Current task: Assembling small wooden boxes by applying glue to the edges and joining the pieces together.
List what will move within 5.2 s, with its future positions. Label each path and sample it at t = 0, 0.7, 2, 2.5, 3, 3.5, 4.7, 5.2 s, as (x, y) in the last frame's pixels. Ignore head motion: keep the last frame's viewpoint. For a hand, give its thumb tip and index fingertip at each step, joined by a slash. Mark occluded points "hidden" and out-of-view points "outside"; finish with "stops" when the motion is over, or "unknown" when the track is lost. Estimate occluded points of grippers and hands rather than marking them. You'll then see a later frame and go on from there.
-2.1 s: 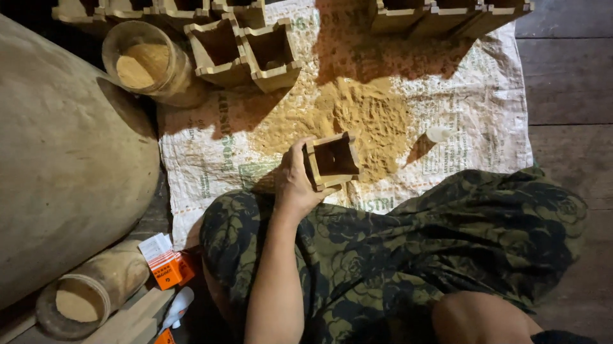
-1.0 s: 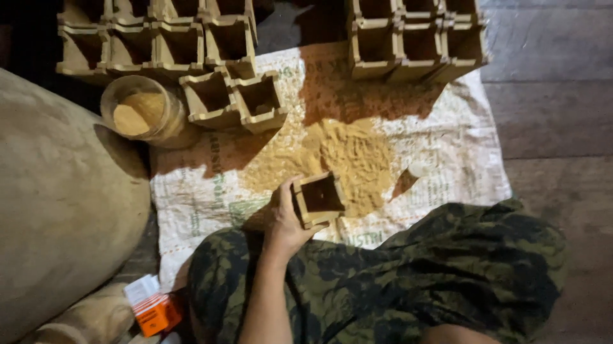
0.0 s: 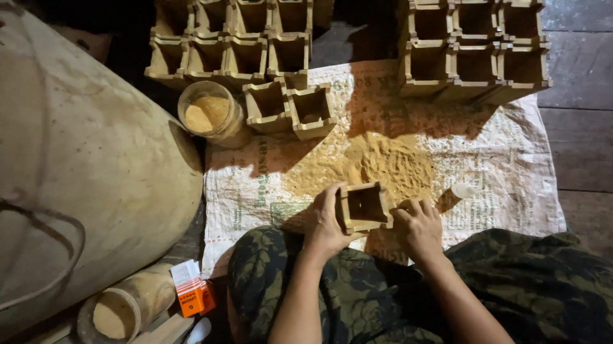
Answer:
left hand: (366, 235)/(347, 184) (362, 221)/(346, 177) (353, 213)/(346, 176) (369, 217)/(341, 175) (360, 223)/(343, 175) (362, 230)/(346, 176) (362, 226)/(344, 177) (365, 223)/(346, 177)
right hand: (393, 220)/(395, 218) (361, 218)/(359, 222) (374, 236)/(349, 225) (390, 219)/(385, 208) (401, 223)/(400, 219) (387, 218)/(398, 210) (384, 233)/(385, 212) (390, 227)/(393, 226)

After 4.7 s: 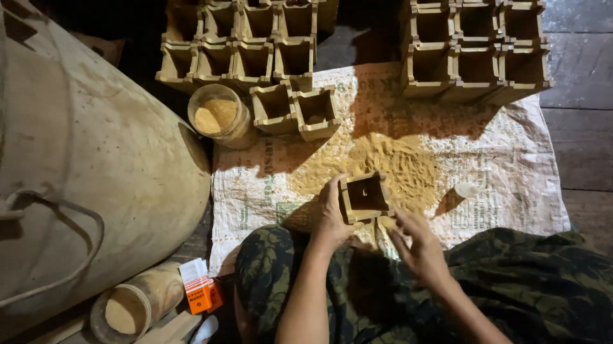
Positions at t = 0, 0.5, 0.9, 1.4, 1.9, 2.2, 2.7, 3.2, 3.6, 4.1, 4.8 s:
square wooden box: (364, 198) (369, 200) (367, 201) (368, 200) (374, 206) (376, 212) stops
small white glue bottle: (466, 190) (466, 190) (466, 190) (466, 190) (465, 192) (423, 193) (425, 183) (424, 208) (419, 211) (414, 211) (412, 213)
left hand: (366, 224)/(348, 176) (369, 221)/(350, 176) (349, 215)/(350, 177) (366, 225)/(353, 176) (371, 231)/(360, 178) (368, 238)/(364, 182) (370, 237)/(361, 184) (372, 237)/(355, 187) (374, 237)/(356, 188) (369, 239)/(355, 188) (368, 237)/(355, 188)
right hand: (388, 230)/(389, 210) (393, 225)/(396, 223) (355, 249)/(352, 229) (454, 204)/(491, 197) (452, 190)/(449, 189) (401, 199)/(406, 187) (410, 193)/(415, 177) (418, 214)/(426, 200) (418, 212)/(421, 206) (416, 211)/(418, 207) (413, 211)/(415, 209)

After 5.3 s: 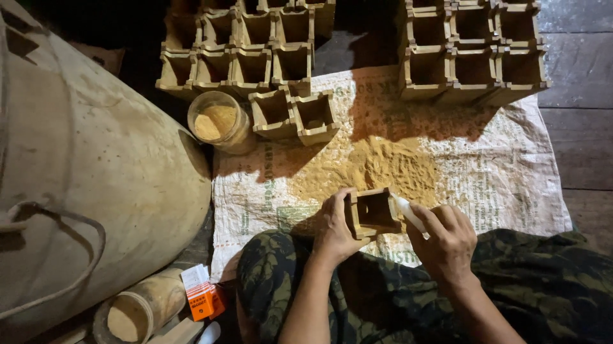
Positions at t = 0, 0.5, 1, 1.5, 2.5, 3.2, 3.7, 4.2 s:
small white glue bottle: (410, 213) (410, 214) (418, 213) (387, 218) (395, 220) (386, 249) (387, 250) (423, 237)
left hand: (370, 238)/(355, 191) (369, 238)/(354, 189) (369, 239)/(354, 189) (362, 223)/(358, 188) (365, 232)/(353, 189) (357, 229)/(352, 189) (365, 230)/(352, 188) (372, 233)/(351, 188)
right hand: (414, 213)/(413, 211) (412, 213)/(413, 211) (419, 213)/(420, 210) (388, 219)/(390, 211) (394, 220)/(399, 214) (385, 253)/(389, 239) (387, 251)/(389, 240) (418, 238)/(427, 231)

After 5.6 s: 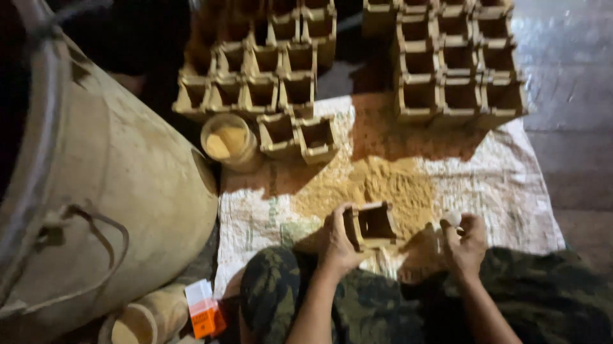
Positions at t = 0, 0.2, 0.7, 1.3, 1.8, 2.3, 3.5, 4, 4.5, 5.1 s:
square wooden box: (372, 226) (371, 222) (371, 216) (380, 42) (375, 34) stops
small white glue bottle: (451, 220) (449, 217) (442, 220) (434, 224) stops
square wooden box: (317, 139) (317, 139) (317, 139) (317, 139) (317, 139) (317, 139) (317, 139) (334, 177) (333, 200) (324, 192)
left hand: (373, 250)/(352, 207) (379, 243)/(350, 205) (381, 235)/(348, 192) (344, 190)/(322, 179) (336, 208)/(327, 194) (338, 217)/(332, 202) (341, 211)/(325, 195) (345, 200)/(318, 179) (346, 213)/(332, 218) (334, 208)/(319, 214)
right hand: (446, 223)/(461, 219) (450, 224)/(458, 215) (383, 240)/(382, 225) (392, 56)/(392, 53) (387, 51)/(388, 50) (383, 19)/(385, 2) (326, 118)/(342, 109) (346, 159)/(348, 175) (384, 97)/(383, 77) (382, 59)/(379, 49)

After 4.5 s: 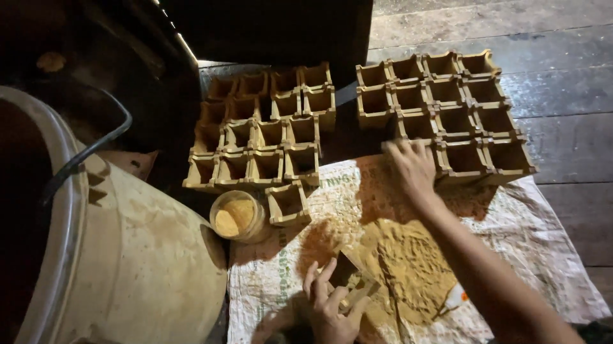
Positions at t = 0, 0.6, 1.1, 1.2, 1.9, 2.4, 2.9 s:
square wooden box: (351, 279) (339, 269) (344, 272) (350, 275) (347, 283) (354, 295) (375, 300)
left hand: (366, 295)/(351, 301) (352, 288)/(337, 296) (357, 283)/(342, 292) (357, 284)/(345, 291) (359, 300)/(338, 286) (350, 306)/(338, 306) (374, 310)/(347, 307)
right hand: (391, 165)/(389, 147) (385, 125)/(381, 115) (406, 198)/(403, 186) (421, 239)/(421, 232) (452, 296)/(443, 279) (403, 281)/(408, 270) (421, 280)/(418, 275)

